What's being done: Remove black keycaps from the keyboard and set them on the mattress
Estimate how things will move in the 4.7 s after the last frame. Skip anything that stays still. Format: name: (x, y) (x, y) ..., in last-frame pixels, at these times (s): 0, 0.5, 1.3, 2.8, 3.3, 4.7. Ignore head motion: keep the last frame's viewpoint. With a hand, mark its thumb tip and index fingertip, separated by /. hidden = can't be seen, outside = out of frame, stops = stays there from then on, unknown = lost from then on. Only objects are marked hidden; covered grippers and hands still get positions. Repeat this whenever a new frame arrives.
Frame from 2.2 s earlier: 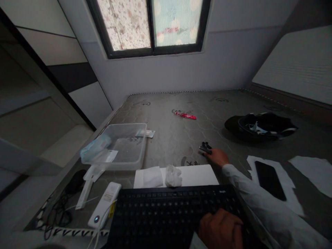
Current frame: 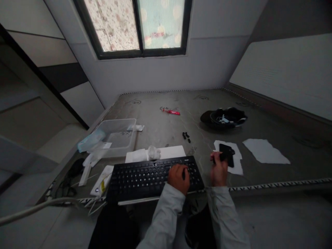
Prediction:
black stick-shaped prying tool: (223, 156) (224, 167) (214, 168) (223, 189) (203, 179) (204, 179)
left hand: (185, 171)/(188, 170) (189, 180)/(196, 181) (188, 181)/(196, 181) (192, 177)/(193, 175) (190, 174)/(192, 172) (192, 176)/(194, 171)
right hand: (216, 154)/(215, 156) (215, 168)/(213, 171) (206, 171)/(206, 173) (207, 179)/(206, 187) (194, 180)/(194, 173) (197, 178)/(195, 173)

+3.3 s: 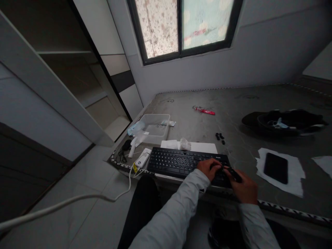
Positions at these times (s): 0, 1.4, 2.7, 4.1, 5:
black stick-shaped prying tool: (235, 175) (236, 175) (237, 172) (222, 137) (222, 137)
right hand: (225, 172)/(225, 168) (228, 172)/(227, 168) (226, 168)/(226, 168) (220, 139)/(224, 141) (220, 138)/(224, 141)

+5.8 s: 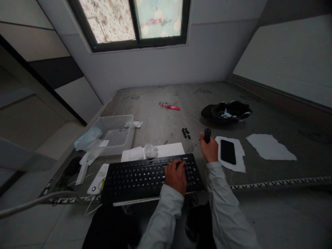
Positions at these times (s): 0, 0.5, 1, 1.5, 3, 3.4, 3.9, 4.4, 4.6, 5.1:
black stick-shaped prying tool: (207, 135) (209, 149) (202, 147) (195, 149) (190, 162) (191, 161) (190, 161) (190, 161) (191, 160) (193, 158)
left hand: (182, 169)/(185, 162) (182, 169)/(185, 162) (181, 169)/(185, 162) (180, 167)/(183, 163) (175, 164)/(176, 163) stops
right hand: (201, 134)/(200, 141) (201, 146)/(199, 154) (192, 147)/(194, 155) (187, 151)/(187, 160) (180, 166)/(180, 162) (181, 164)/(182, 162) (182, 163)/(181, 162) (182, 162)/(182, 163) (182, 161)/(183, 163) (185, 158)/(184, 158)

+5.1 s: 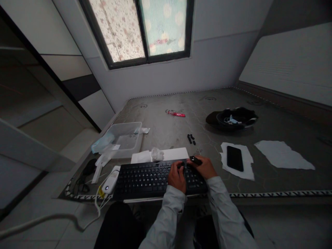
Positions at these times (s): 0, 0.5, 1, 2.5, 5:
black stick-shaped prying tool: (196, 160) (196, 162) (195, 162) (193, 154) (189, 126)
black keycap: hidden hidden hidden (185, 156) (185, 136)
left hand: (180, 167)/(182, 164) (180, 167)/(183, 164) (181, 167)/(183, 164) (188, 173)/(187, 169) (194, 179)/(192, 178)
right hand: (188, 160)/(188, 161) (187, 163)/(187, 163) (186, 165)/(186, 163) (184, 157)/(186, 155) (187, 128)/(190, 129)

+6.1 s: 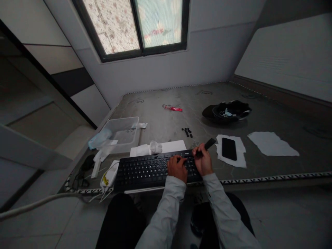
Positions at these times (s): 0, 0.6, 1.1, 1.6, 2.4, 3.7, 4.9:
black stick-shaped prying tool: (209, 145) (201, 145) (197, 145) (196, 149) (194, 156) stops
right hand: (202, 145)/(200, 152) (196, 145)/(194, 152) (191, 146)/(190, 156) unknown

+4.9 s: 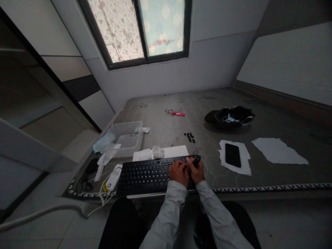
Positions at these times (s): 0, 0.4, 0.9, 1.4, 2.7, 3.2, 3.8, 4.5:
right hand: (186, 159)/(191, 169) (187, 159)/(191, 169) (188, 160)/(190, 170) (189, 160)/(191, 171) (190, 164)/(187, 163) stops

